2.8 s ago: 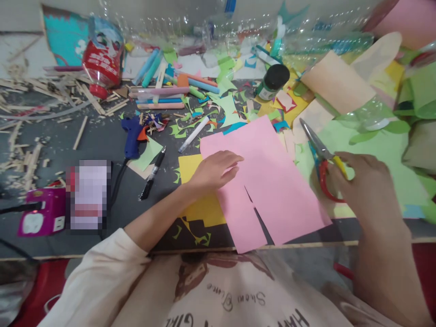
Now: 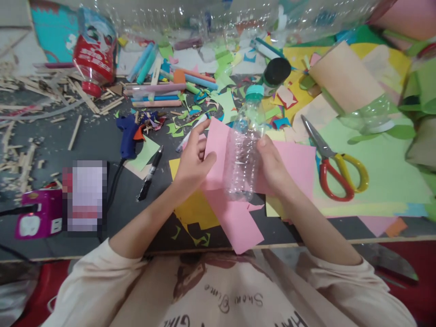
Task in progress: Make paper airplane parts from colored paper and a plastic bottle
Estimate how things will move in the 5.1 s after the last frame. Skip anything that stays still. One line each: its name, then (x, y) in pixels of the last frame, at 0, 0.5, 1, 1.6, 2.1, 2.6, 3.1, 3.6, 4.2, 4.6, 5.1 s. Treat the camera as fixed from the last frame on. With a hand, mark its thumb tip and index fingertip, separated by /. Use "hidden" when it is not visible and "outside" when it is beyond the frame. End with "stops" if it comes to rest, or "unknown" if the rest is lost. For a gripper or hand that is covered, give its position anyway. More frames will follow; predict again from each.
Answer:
wide pink paper sheet: (262, 168) (266, 166) (264, 166) (265, 165) (264, 164) (264, 163) (264, 162) (264, 162) (263, 162) (262, 163) (261, 158)
left hand: (216, 155)/(214, 122) (221, 158)/(225, 135) (219, 159)/(221, 134) (223, 164)/(224, 134) (224, 168)/(226, 135) (224, 168)/(225, 135) (225, 168)/(224, 135) (226, 171)/(224, 135) (228, 175)/(227, 137) (228, 175)/(227, 137) (228, 173)/(223, 137)

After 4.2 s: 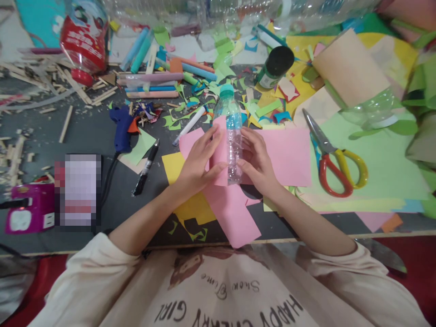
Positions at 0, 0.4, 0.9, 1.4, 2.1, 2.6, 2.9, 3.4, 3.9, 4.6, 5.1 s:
clear plastic bottle with teal cap: (229, 137) (228, 138) (225, 138) (225, 140) (225, 141) (225, 141) (224, 137) (225, 134) (225, 133) (225, 133) (215, 134)
wide pink paper sheet: (262, 156) (261, 158) (259, 153) (259, 152) (259, 152) (259, 152) (255, 151) (251, 151) (251, 151) (251, 151) (241, 146)
left hand: (226, 170)/(225, 130) (225, 170)/(225, 131) (226, 168)/(221, 131) (227, 171)/(222, 132) (231, 177)/(225, 133) (232, 179)/(225, 132) (216, 155)/(218, 134) (223, 157)/(212, 116) (224, 160)/(211, 115) (225, 161)/(214, 116) (224, 160)/(215, 133)
right hand: (235, 162)/(236, 131) (235, 163)/(237, 134) (234, 163)/(233, 133) (233, 166)/(234, 135) (236, 165)/(225, 145) (238, 167)/(221, 160) (229, 175)/(225, 160) (230, 177)/(227, 161) (231, 174)/(224, 161) (232, 176)/(223, 163) (228, 181)/(220, 165)

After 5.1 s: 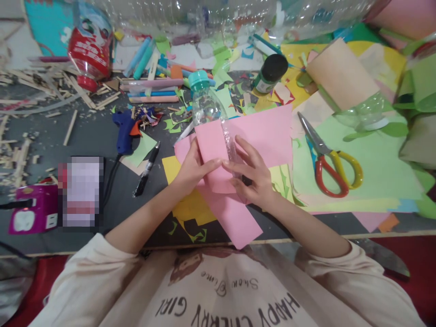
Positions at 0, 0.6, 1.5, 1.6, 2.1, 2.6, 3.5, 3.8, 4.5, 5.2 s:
clear plastic bottle with teal cap: (214, 136) (216, 138) (207, 136) (207, 136) (219, 138) (224, 141) (221, 148) (222, 147) (221, 141) (211, 142)
wide pink paper sheet: (238, 148) (235, 152) (225, 146) (223, 150) (224, 160) (224, 166) (218, 170) (219, 168) (221, 164) (214, 164)
left hand: (222, 162)/(214, 136) (213, 153)/(220, 137) (215, 157)/(215, 139) (219, 159)/(214, 137) (222, 164)/(213, 132) (229, 169)/(214, 128) (221, 165)/(209, 129) (219, 165)/(208, 140) unknown
right hand: (227, 182)/(219, 166) (227, 178)/(223, 158) (222, 177)/(229, 144) (223, 179)/(228, 144) (231, 170)/(224, 148) (233, 169)/(221, 158) (228, 169)/(218, 157) (231, 171)/(228, 150) (236, 163)/(231, 143) (219, 179)/(223, 145)

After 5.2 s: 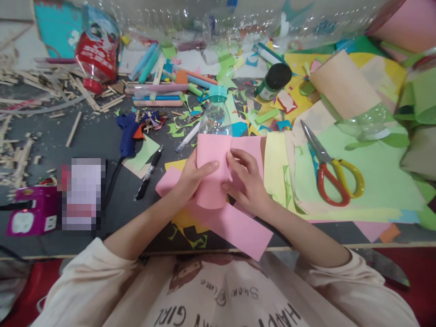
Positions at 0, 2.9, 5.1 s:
clear plastic bottle with teal cap: (215, 148) (222, 160) (226, 158)
wide pink paper sheet: (218, 170) (232, 175) (226, 175)
left hand: (221, 162)/(215, 144) (229, 176)/(232, 152) (224, 168)/(223, 143)

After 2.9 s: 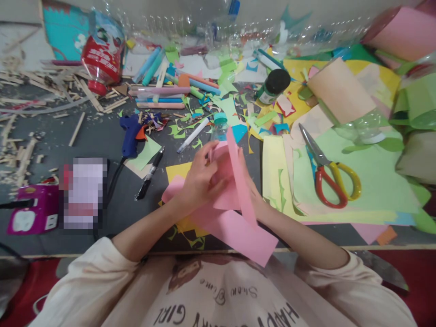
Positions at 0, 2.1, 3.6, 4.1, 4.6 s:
wide pink paper sheet: (232, 176) (226, 176) (225, 183) (227, 186) (228, 185)
left hand: (229, 177)/(232, 154) (225, 169)/(223, 145) unknown

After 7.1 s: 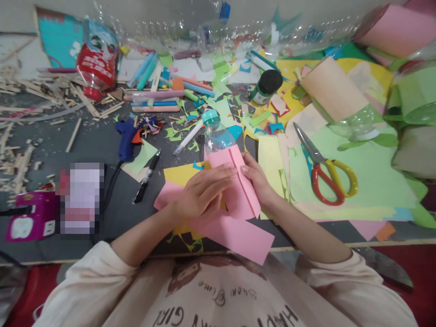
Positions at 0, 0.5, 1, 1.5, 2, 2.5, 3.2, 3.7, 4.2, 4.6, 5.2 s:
clear plastic bottle with teal cap: (227, 161) (228, 177) (238, 167) (232, 167) (235, 166) (238, 166) (278, 141) (314, 141) (326, 137) (257, 159) (234, 167)
wide pink paper sheet: (235, 183) (247, 192) (255, 166) (234, 149) (237, 149) (241, 149) (286, 118) (323, 110) (333, 109) (260, 136) (233, 148)
narrow pink paper strip: (216, 224) (216, 224) (216, 224) (216, 224) (216, 224) (216, 224) (215, 221) (213, 219) (213, 186) (213, 177) (213, 177)
left hand: (221, 194)/(239, 180) (222, 191)/(240, 181) (225, 186)/(228, 160) (230, 175)/(223, 140) (237, 186)/(224, 142) (238, 192)/(225, 146) (218, 213)/(217, 208) (217, 206)/(218, 213) (205, 169)/(209, 173) (227, 165)/(228, 144) (235, 184)/(223, 142)
right hand: (238, 166)/(235, 162) (237, 172)/(227, 161) (244, 156)/(228, 165) (235, 164)/(222, 157) (237, 162)/(229, 150) (235, 168)/(232, 155) (294, 131)/(275, 130) (342, 120)/(296, 117) (363, 120)/(311, 119) (268, 145)/(254, 146) (235, 159)/(221, 147)

